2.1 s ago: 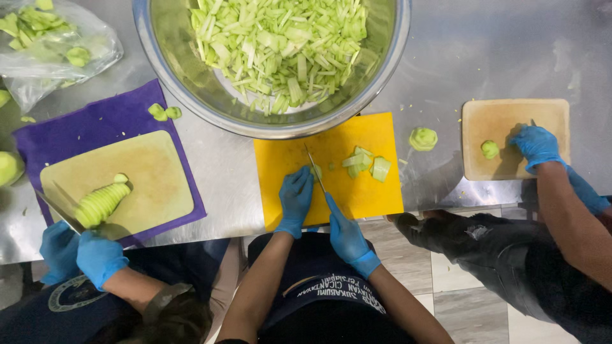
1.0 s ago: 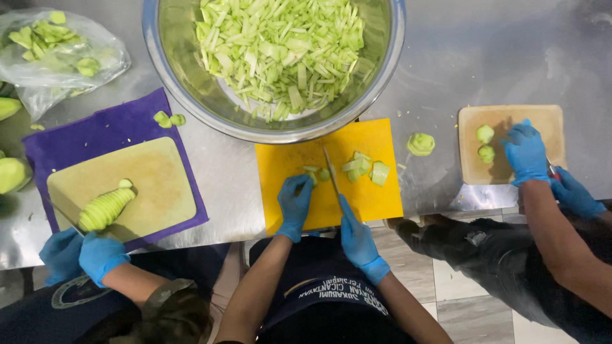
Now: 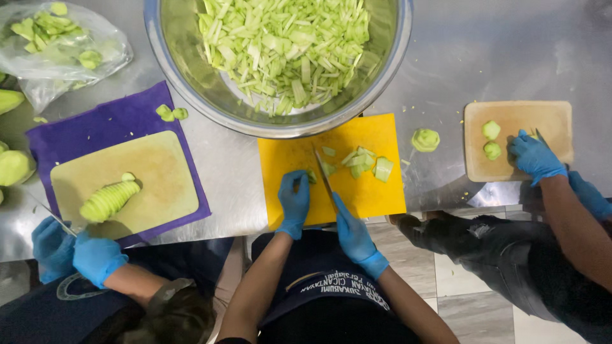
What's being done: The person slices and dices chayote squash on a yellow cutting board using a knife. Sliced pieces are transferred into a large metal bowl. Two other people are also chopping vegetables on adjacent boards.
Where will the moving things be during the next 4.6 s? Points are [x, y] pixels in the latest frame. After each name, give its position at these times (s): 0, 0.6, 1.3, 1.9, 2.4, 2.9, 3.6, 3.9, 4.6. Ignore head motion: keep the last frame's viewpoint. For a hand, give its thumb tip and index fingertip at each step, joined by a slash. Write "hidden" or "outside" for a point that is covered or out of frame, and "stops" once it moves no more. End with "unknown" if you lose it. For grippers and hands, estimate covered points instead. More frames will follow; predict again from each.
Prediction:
kitchen knife: [326, 182] [317, 179] [339, 184] [349, 182] [357, 179] [356, 181] [345, 197] [336, 187] [328, 189]
small chayote chunk: [311, 176] [315, 173] [334, 168] [348, 163] [349, 165] [349, 164] hidden hidden hidden
left hand: [305, 177]/[304, 173] [309, 180]/[308, 177] [326, 175]/[327, 169] [347, 173]/[346, 167] [347, 177]/[346, 170] [346, 175]/[344, 171] [359, 177]/[357, 173] [248, 150]/[245, 144] [179, 122]/[174, 107]
right hand: [338, 216]/[336, 192] [331, 218]/[328, 194] [351, 209]/[346, 191] [361, 215]/[357, 195] [367, 217]/[361, 194] [366, 216]/[362, 193] [357, 224]/[351, 202] [354, 221]/[348, 200] [344, 223]/[340, 204]

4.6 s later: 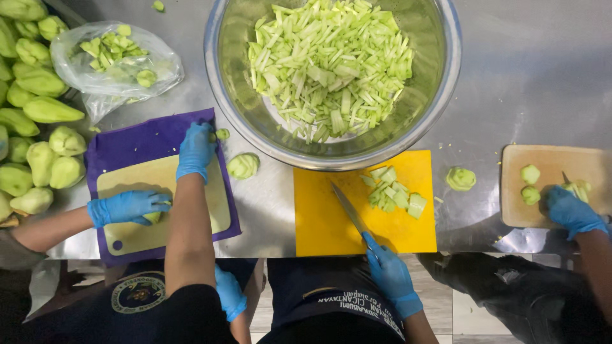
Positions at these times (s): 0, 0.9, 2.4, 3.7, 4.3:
kitchen knife: [354, 216] [351, 214] [351, 204] [349, 208] [347, 207]
small chayote end slices: [210, 136] [224, 128] [338, 197] [344, 202] [343, 202]
left hand: [215, 138]/[213, 124] [234, 126]/[225, 117] [338, 204]/[338, 189] [342, 201]/[342, 196] [340, 201]/[339, 197]
right hand: [368, 253]/[365, 233] [364, 252]/[363, 232] [362, 239]/[361, 220] [357, 246]/[358, 223] [356, 244]/[356, 223]

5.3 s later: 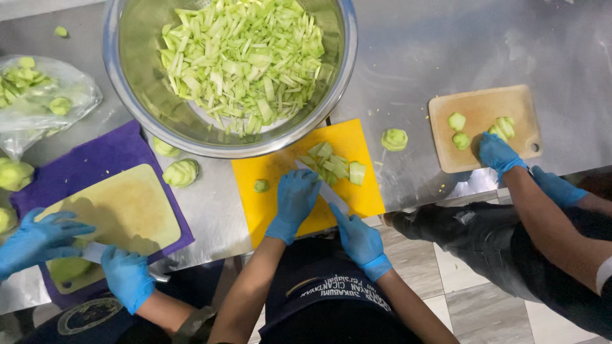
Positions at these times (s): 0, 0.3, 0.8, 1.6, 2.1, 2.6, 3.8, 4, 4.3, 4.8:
kitchen knife: [328, 194] [326, 191] [330, 201] [307, 188] [299, 193] [303, 189] [329, 196] [327, 194] [335, 195] [316, 208]
small round chayote piece: [261, 185] [261, 185] [261, 185] [287, 182] [288, 183] [288, 185] [314, 180] [315, 181] [322, 178] hidden
left hand: [318, 184]/[314, 180] [312, 185]/[310, 184] [323, 180]/[320, 181] [293, 188]/[285, 171] [288, 185]/[283, 183] [288, 186]/[285, 185] [307, 186]/[302, 180] [312, 192]/[311, 187] [319, 187]/[318, 186] [295, 184]/[295, 179]
right hand: [341, 225]/[333, 203] [341, 224]/[332, 202] [341, 228]/[329, 206] [325, 223]/[320, 203] [316, 228]/[310, 206] [319, 226]/[314, 205] [344, 229]/[335, 211] [344, 229]/[336, 209] [352, 226]/[340, 206] [335, 235]/[322, 217]

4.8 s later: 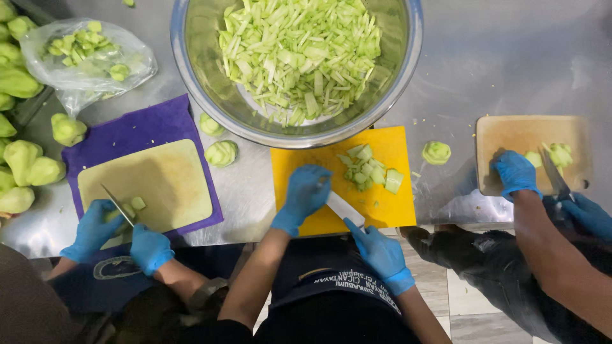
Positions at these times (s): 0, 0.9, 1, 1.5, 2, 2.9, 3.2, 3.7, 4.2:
kitchen knife: [342, 208] [333, 201] [334, 201] [330, 205] [341, 221] [343, 229] stops
stack of round chayote slices: [211, 125] [199, 134] [198, 135] [192, 140] [397, 173] [445, 176] stops
left hand: [326, 181]/[327, 176] [229, 134]/[226, 115] [230, 134]/[227, 112] [201, 138]/[201, 130] [393, 175]/[400, 166] [439, 167]/[446, 151] [390, 179]/[391, 170] [390, 173]/[390, 170] [394, 155]/[394, 156]
right hand: [357, 238]/[347, 218] [346, 235]/[340, 212] [345, 237]/[341, 212] [342, 234]/[335, 216] [354, 246]/[344, 229] [354, 250]/[342, 234] stops

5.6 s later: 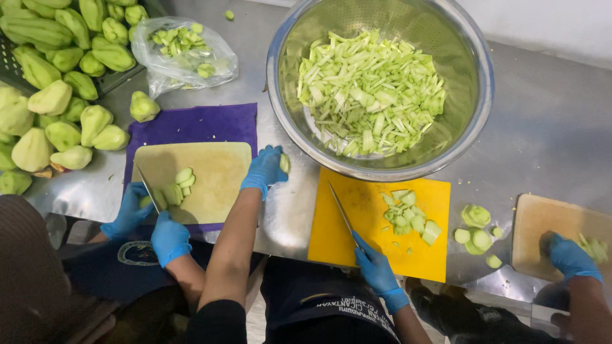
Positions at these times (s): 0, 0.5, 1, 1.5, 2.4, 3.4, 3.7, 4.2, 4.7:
kitchen knife: [346, 219] [371, 219] [364, 221] [363, 220] [361, 217] [374, 226] [372, 226] [367, 231] [365, 230]
sliced chayote half: [282, 163] [359, 218] [353, 215] [354, 212] [339, 183] [361, 224] stops
left hand: [284, 175]/[281, 149] [355, 234]/[363, 201] [352, 229]/[351, 199] [354, 225]/[353, 197] [345, 193]/[341, 163] [356, 237]/[352, 209] [358, 237]/[356, 213] [355, 237]/[354, 222] [355, 232]/[356, 222]
right hand: [357, 250]/[356, 233] [375, 252]/[375, 235] [368, 256]/[369, 237] [367, 255]/[366, 236] [365, 250]/[363, 233] [375, 264]/[379, 244] [375, 264]/[378, 244] [372, 273]/[374, 250] [370, 275]/[373, 254]

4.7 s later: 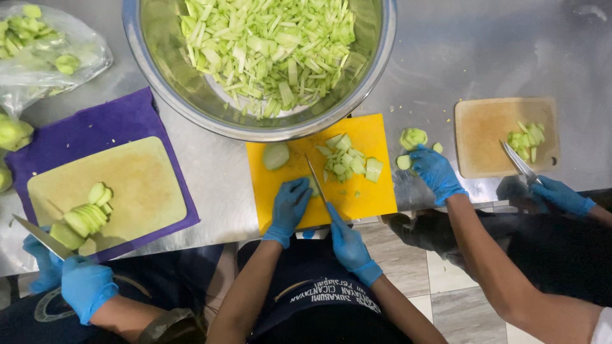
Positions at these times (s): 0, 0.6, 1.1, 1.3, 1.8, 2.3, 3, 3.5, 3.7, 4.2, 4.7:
left hand: [309, 191]/[307, 181] [309, 191]/[305, 182] [307, 191]/[305, 184] [308, 192]/[306, 186] [301, 193]/[299, 187] [303, 193]/[301, 188] [302, 199]/[303, 193] [301, 194]/[297, 183] [304, 195]/[302, 187] [304, 190]/[297, 184] [301, 192]/[300, 193]
right hand: [334, 227]/[332, 206] [330, 227]/[328, 205] [328, 228]/[326, 207] [326, 226]/[324, 205] [324, 228]/[322, 206] [321, 224]/[320, 201] [322, 232]/[320, 210] [320, 224]/[319, 201] [319, 224]/[318, 201] [328, 221]/[326, 203] [318, 230]/[318, 207]

